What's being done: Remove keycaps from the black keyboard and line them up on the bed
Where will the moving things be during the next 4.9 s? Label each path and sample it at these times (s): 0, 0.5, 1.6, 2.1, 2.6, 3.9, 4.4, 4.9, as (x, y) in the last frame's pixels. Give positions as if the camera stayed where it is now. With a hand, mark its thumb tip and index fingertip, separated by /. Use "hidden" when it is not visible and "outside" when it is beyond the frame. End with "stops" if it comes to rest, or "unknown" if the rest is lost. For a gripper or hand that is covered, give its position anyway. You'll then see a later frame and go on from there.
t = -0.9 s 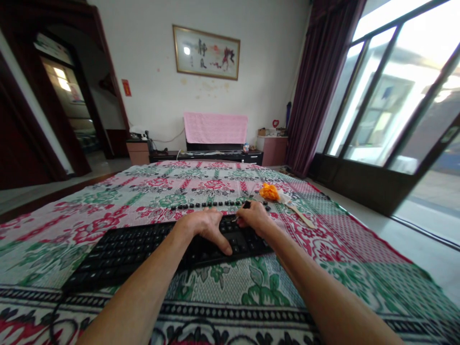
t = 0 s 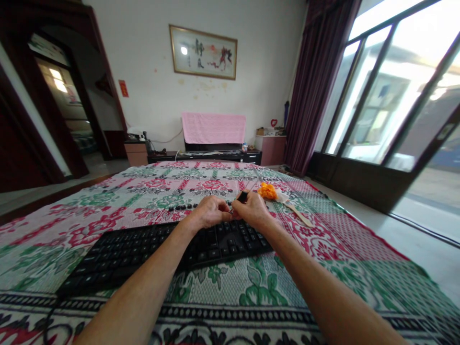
black keyboard: (175, 250) (175, 250) (175, 250) (175, 250) (179, 245) (187, 248) stops
black-handled wire keycap puller: (242, 198) (258, 195) (262, 191) (260, 192) (254, 195) (245, 204) stops
small black keycap: (231, 209) (228, 209) (240, 206) (240, 207) hidden hidden hidden hidden
left hand: (232, 217)/(229, 215) (229, 214)/(229, 209) (243, 211)/(238, 207) (236, 204)/(237, 206) (217, 251)/(221, 222) (233, 264)/(233, 221) (233, 264)/(233, 221) (231, 264)/(230, 217)
right hand: (235, 204)/(234, 206) (252, 197)/(252, 199) (258, 193)/(255, 192) (256, 194)/(253, 193) (248, 200)/(248, 196) (240, 212)/(238, 210) stops

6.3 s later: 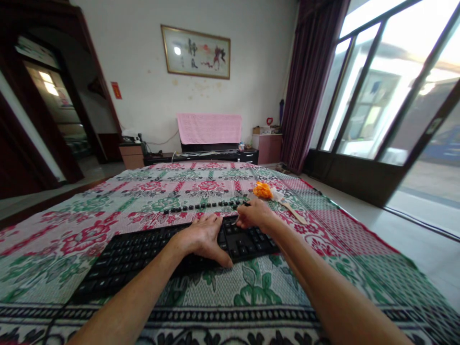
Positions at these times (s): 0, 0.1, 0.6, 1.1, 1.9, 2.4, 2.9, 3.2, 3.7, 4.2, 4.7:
black-handled wire keycap puller: (247, 205) (247, 205) (235, 209) (247, 204) (246, 199) (250, 198) stops
small black keycap: hidden hidden hidden hidden hidden (237, 218) (235, 218) (231, 208) stops
right hand: (238, 211)/(238, 216) (239, 211)/(240, 216) (231, 210)/(233, 216) (239, 207)/(239, 214) (240, 202)/(240, 209) (246, 203)/(245, 209) (246, 203)/(245, 208) stops

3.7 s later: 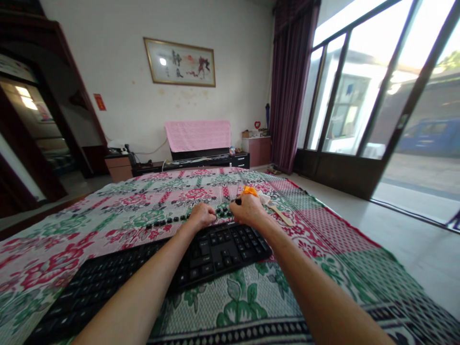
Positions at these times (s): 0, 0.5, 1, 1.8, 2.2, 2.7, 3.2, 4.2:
black-handled wire keycap puller: (238, 201) (236, 202) (236, 202) (219, 214) (217, 215) (218, 216) (213, 219) (217, 205)
left hand: (215, 217)/(216, 217) (214, 217)/(215, 213) (212, 215)/(213, 211) (196, 265)/(204, 238) (197, 266)/(206, 241) (196, 270)/(204, 239) (195, 272)/(204, 242) (200, 233)/(200, 234)
right hand: (234, 206)/(234, 211) (233, 206)/(233, 212) (231, 207)/(231, 213) (212, 219)/(214, 224) (211, 219)/(211, 222) (213, 221)/(213, 224) (209, 221)/(209, 223) (208, 209)/(208, 213)

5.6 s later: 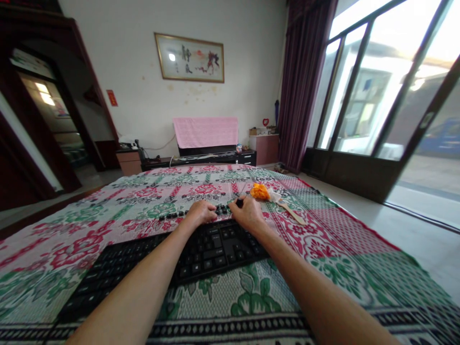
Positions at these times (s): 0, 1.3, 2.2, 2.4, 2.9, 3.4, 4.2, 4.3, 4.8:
black-handled wire keycap puller: (239, 203) (227, 214) (224, 212) (224, 211) (218, 215) (220, 219) (216, 221) (217, 220) (222, 214)
left hand: (215, 216)/(215, 211) (196, 231)/(202, 234) (197, 230)/(201, 234) (196, 231)/(201, 234) (196, 231)/(199, 236) (195, 231)/(200, 235) (196, 232)/(197, 238) (196, 232)/(198, 237) (197, 231)/(200, 236)
right hand: (233, 204)/(233, 208) (220, 222)/(217, 221) (219, 221)/(216, 220) (218, 221)/(216, 221) (216, 224)/(213, 226) (218, 227)/(213, 227) (215, 231)/(211, 235) (216, 230)/(211, 232) (216, 223)/(213, 224)

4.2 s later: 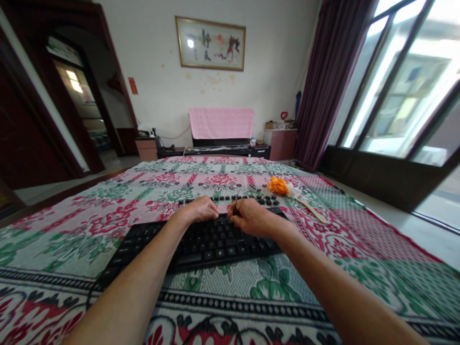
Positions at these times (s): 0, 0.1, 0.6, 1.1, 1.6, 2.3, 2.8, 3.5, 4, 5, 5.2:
black-handled wire keycap puller: (236, 210) (238, 209) (242, 204) (230, 206) (242, 202) (239, 204) (234, 205) (241, 203) (237, 207) (244, 198) (243, 197)
left hand: (215, 218)/(216, 224) (215, 218)/(217, 224) (216, 217)/(218, 223) (216, 218)/(211, 222) (216, 217)/(214, 223) (222, 224)/(217, 228) (223, 222)/(215, 227) (218, 217)/(213, 220) (220, 217)/(214, 222) (222, 216)/(228, 215) (229, 217)/(233, 213)
right hand: (236, 219)/(231, 222) (236, 218)/(231, 220) (235, 212)/(233, 212) (232, 214)/(228, 213) (236, 209)/(232, 210) (235, 210)/(232, 211) (234, 211)/(230, 213) (234, 210)/(232, 210) (232, 216)/(228, 214) (237, 204)/(236, 205) (238, 203)/(235, 203)

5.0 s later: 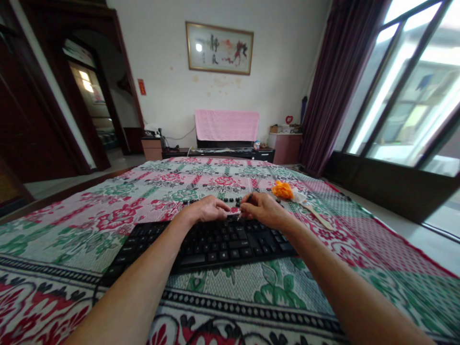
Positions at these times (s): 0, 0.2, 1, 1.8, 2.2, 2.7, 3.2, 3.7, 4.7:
black-handled wire keycap puller: (249, 200) (248, 199) (249, 199) (258, 197) (257, 198) stops
wide black keycap: (232, 217) (235, 214) (234, 210) (228, 207) (229, 204) stops
left hand: (227, 217)/(232, 217) (233, 218)/(237, 214) (232, 211)/(234, 213) (224, 207)/(226, 208) (225, 205)/(227, 206) (226, 205)/(227, 202) (225, 203)/(227, 204) (225, 203)/(226, 207) (201, 213)/(192, 221)
right hand: (242, 206)/(241, 207) (243, 205)/(240, 205) (243, 203)/(240, 201) (249, 199)/(250, 197) (250, 200)/(249, 199) stops

